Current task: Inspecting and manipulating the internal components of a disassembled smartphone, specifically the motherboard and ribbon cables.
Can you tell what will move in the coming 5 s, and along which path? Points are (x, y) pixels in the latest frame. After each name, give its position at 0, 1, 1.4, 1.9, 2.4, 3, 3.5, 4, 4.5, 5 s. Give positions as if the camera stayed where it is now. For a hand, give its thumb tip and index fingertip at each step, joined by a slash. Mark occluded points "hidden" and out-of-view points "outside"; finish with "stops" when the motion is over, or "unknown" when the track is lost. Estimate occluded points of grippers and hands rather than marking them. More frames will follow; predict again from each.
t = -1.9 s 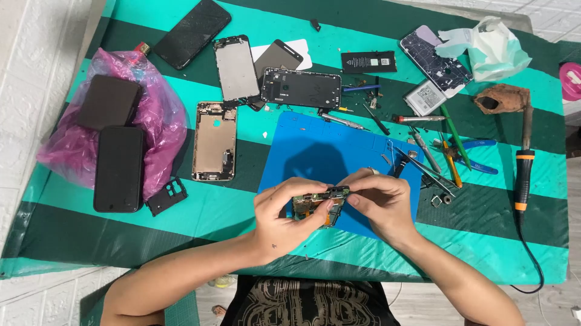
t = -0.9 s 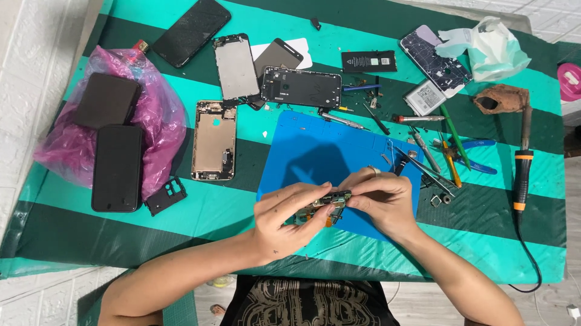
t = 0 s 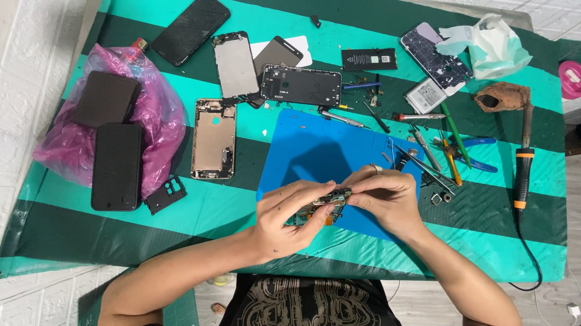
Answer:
opened smartphone with exposed motherboard and ribbon cables: (320, 206) (320, 210) (312, 209) (338, 182) (347, 182) (350, 190) stops
left hand: (331, 202)/(335, 187) (328, 205)/(335, 196) (329, 193)/(337, 188) (372, 168)/(387, 169) (375, 167)/(389, 169) (375, 172)/(394, 178) (378, 171)/(392, 174) (378, 170)/(393, 173) (377, 171)/(393, 175) (373, 172)/(395, 176)
right hand: (345, 201)/(350, 192) (345, 200)/(346, 191) (340, 196)/(341, 188) (372, 172)/(378, 163) (370, 172)/(378, 162) (374, 178)/(379, 170) stops

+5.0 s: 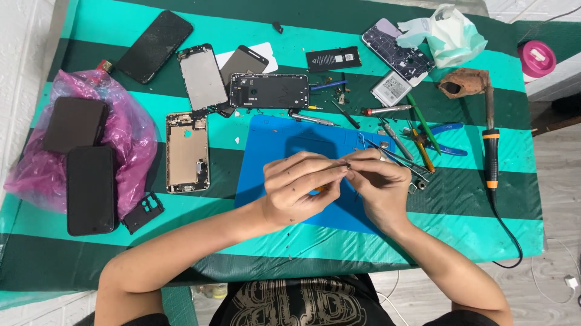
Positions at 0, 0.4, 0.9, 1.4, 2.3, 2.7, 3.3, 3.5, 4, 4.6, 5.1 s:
opened smartphone with exposed motherboard and ribbon cables: (318, 188) (318, 189) (318, 188) (317, 188) (323, 188) (324, 188) (325, 186) (324, 186) (330, 188) stops
left hand: (332, 168)/(350, 169) (331, 169)/(351, 171) (326, 170)/(350, 168) (326, 170)/(352, 167) (328, 171)/(356, 168) (330, 172)/(359, 168) (325, 175)/(357, 169) (321, 176)/(356, 169) (314, 180)/(354, 170) (317, 175)/(356, 163) (319, 177)/(359, 165)

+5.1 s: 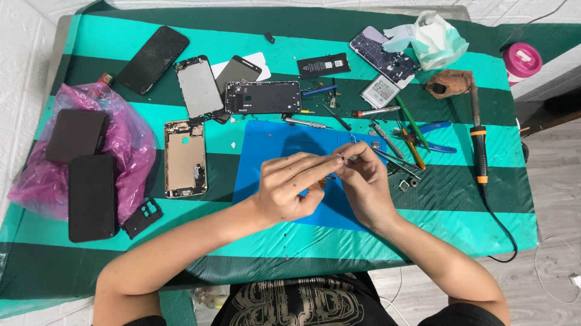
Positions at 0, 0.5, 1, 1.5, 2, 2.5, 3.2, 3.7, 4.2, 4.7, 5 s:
opened smartphone with exposed motherboard and ribbon cables: (321, 182) (321, 180) (308, 165) (308, 168) (310, 176) (321, 180) stops
left hand: (309, 173)/(344, 158) (309, 176)/(347, 161) (306, 156)/(329, 139) (317, 152)/(333, 143) (320, 160)/(344, 153) (319, 168)/(348, 160) (319, 176)/(350, 164) stops
right hand: (336, 166)/(339, 163) (340, 168)/(344, 167) (329, 171)/(335, 152) (333, 168)/(336, 152) (336, 165)/(343, 151) (339, 169)/(336, 164) (340, 174)/(339, 171) (340, 177)/(338, 169) (338, 174)/(336, 168) (336, 175)/(333, 167) (337, 174)/(333, 164)

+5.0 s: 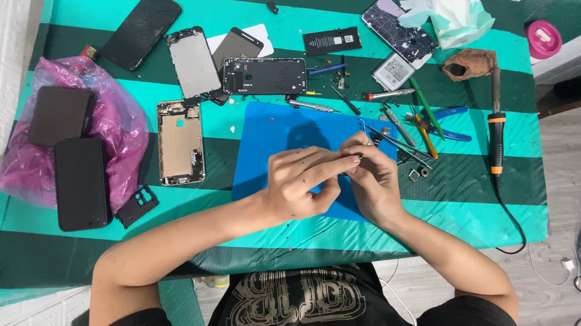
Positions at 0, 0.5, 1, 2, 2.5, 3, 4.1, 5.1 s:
left hand: (327, 166)/(362, 156) (326, 167)/(360, 155) (328, 172)/(365, 163) (326, 173)/(364, 160) (327, 172)/(365, 159) (329, 172)/(365, 159) (323, 173)/(365, 160) (325, 180)/(370, 163)
right hand: (348, 164)/(343, 154) (346, 163)/(342, 150) (348, 166)/(343, 160) (349, 169)/(346, 162) (347, 169)/(345, 160) (347, 167)/(344, 159) (341, 171)/(344, 163) (343, 175)/(352, 169)

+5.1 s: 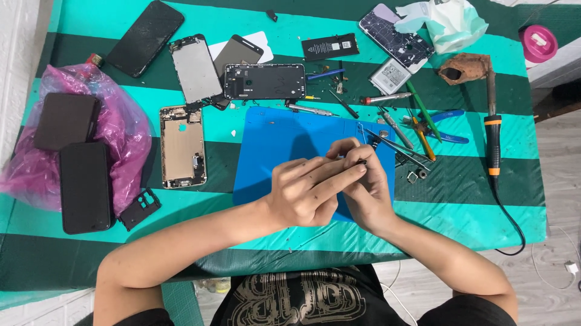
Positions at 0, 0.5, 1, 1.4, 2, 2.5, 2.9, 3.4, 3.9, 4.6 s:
opened smartphone with exposed motherboard and ribbon cables: (341, 177) (333, 150) (304, 154) (313, 147) (308, 149) (305, 151) (305, 151) (305, 151) (300, 162) (302, 168)
left hand: (323, 180)/(366, 164) (326, 155)/(337, 109) (304, 131)/(310, 112) (307, 142)/(321, 95) (305, 144)/(311, 96) (307, 147)/(307, 94) (306, 147)/(314, 95) (305, 152)/(323, 98) (315, 181)/(327, 109) (302, 188)/(344, 133)
right hand: (341, 177)/(350, 171) (363, 164)/(371, 131) (360, 146)/(370, 122) (348, 150)/(350, 133) (347, 150)/(355, 121) (366, 157)/(356, 153) (367, 162)/(358, 158) (369, 172)/(357, 173) (369, 171)/(358, 171) (369, 172)/(357, 167)

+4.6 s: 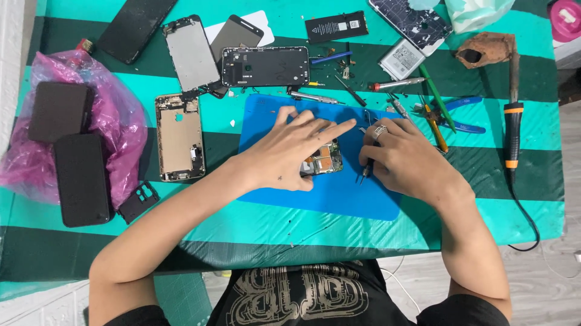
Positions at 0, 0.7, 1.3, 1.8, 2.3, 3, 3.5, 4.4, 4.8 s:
black precision screwdriver with silver tip: (369, 166) (351, 160) (348, 145) (367, 134) (371, 125) (372, 126) (360, 126) (367, 122) (366, 124)
left hand: (304, 181)/(349, 122) (277, 182)/(285, 124) (277, 174)/(289, 132) (283, 175)/(289, 133) (285, 177)/(285, 124) (282, 178)/(285, 122) (281, 179)/(283, 121) (279, 175)/(292, 130) (281, 176)/(291, 122)
right hand: (376, 163)/(363, 158) (371, 158)/(363, 155) (365, 142)/(358, 135) (376, 125)/(376, 120) (366, 131)/(369, 132) (362, 126)/(364, 116) (366, 127)/(363, 119) (367, 126)/(369, 129) (371, 129)/(370, 122)

